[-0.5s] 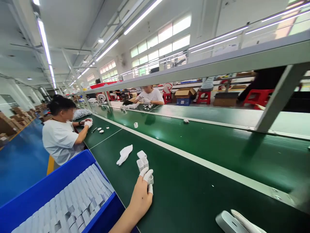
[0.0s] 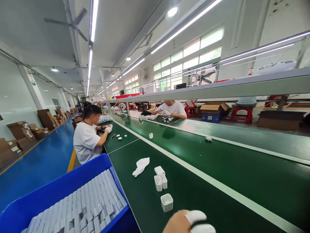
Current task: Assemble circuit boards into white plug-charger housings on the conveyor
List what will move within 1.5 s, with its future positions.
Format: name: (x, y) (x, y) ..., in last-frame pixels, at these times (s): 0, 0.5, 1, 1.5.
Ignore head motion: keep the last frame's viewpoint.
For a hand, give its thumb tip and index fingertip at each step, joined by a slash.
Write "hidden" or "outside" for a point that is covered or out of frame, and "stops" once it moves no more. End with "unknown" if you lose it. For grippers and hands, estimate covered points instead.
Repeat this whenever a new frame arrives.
white charger housing: outside hidden (294, 232) outside
left hand: outside/(210, 222) outside outside outside

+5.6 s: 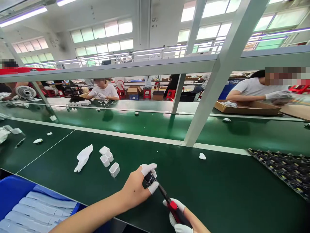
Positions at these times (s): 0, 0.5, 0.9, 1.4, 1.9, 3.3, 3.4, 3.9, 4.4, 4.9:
white charger housing: (153, 175) (153, 177) (159, 162) stops
circuit board with white cap: (148, 181) (145, 175) (137, 163) (136, 160) (136, 160) (154, 176) (154, 178) (156, 178) (155, 179) (153, 180)
red and black pliers: hidden hidden hidden (137, 189) (58, 157) (67, 158) stops
left hand: (155, 187)/(157, 166) (151, 172)/(154, 166) (139, 162)/(142, 154) (142, 197)/(141, 176) (65, 156)/(60, 158) (158, 178)/(157, 171) (157, 178)/(157, 172) (156, 177)/(159, 170) (155, 178)/(157, 172) (152, 178)/(155, 167)

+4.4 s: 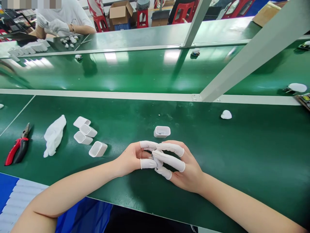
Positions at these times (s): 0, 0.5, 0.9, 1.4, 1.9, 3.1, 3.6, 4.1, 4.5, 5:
left hand: (157, 165)/(160, 149) (152, 163)/(158, 155) (153, 168)/(161, 145) (157, 168)/(163, 155) (160, 171)/(164, 156) (153, 163)/(160, 148) (156, 165)/(162, 151) (158, 168)/(161, 153) (158, 170)/(162, 155) (160, 170)/(164, 157)
right hand: (159, 164)/(155, 156) (156, 169)/(153, 152) (160, 161)/(157, 146) (163, 162)/(153, 155) (158, 167)/(151, 164) (160, 162)/(151, 148) (158, 166)/(153, 154) (159, 160)/(155, 164) (157, 172)/(155, 165) (157, 164)/(156, 164)

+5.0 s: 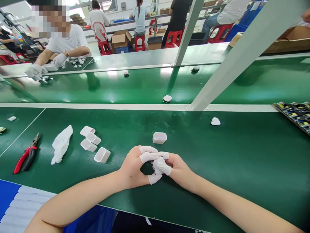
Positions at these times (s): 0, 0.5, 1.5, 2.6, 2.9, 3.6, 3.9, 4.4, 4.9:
right hand: (156, 165)/(155, 166) (157, 161)/(151, 158) (156, 164)/(151, 164) (157, 166)/(150, 164) (155, 173)/(150, 168) (154, 169)/(148, 163) (154, 167)/(147, 164) (154, 170)/(148, 165) (153, 165)/(150, 166)

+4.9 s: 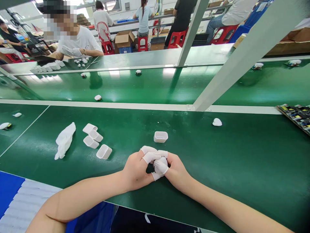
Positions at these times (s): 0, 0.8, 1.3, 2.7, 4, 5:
white charger housing: (161, 137) (161, 137) (157, 144) (156, 156) (153, 156) (154, 159)
circuit board with white cap: (160, 166) (160, 157) (168, 142) (163, 151) (157, 155) (157, 159)
left hand: (160, 167)/(161, 158) (161, 165)/(158, 144) (154, 155)/(155, 135) (158, 166)/(155, 151) (159, 166)/(147, 160) (154, 164)/(152, 154)
right hand: (154, 163)/(151, 164) (160, 166)/(157, 144) (174, 138)/(167, 146) (162, 157)/(163, 136) (157, 160)/(153, 146) (160, 162)/(153, 150)

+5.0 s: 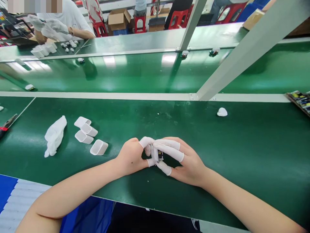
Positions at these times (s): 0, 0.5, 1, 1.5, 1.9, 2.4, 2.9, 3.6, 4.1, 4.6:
white charger housing: (154, 153) (154, 149) (152, 150) (153, 150) (153, 151) (153, 151) (153, 151) (153, 149) (155, 146) (156, 148)
circuit board with white cap: (158, 154) (163, 152) (157, 153) (157, 153) (157, 153) (157, 154) (156, 154) (155, 151) (156, 147) (158, 147)
right hand: (161, 157)/(153, 145) (164, 158)/(162, 146) (161, 157)/(157, 147) (160, 157)/(157, 146) (160, 157)/(156, 151) (161, 157)/(157, 151) (160, 157)/(156, 151) (158, 154)/(154, 147) (156, 156)/(152, 146) (158, 151)/(154, 134)

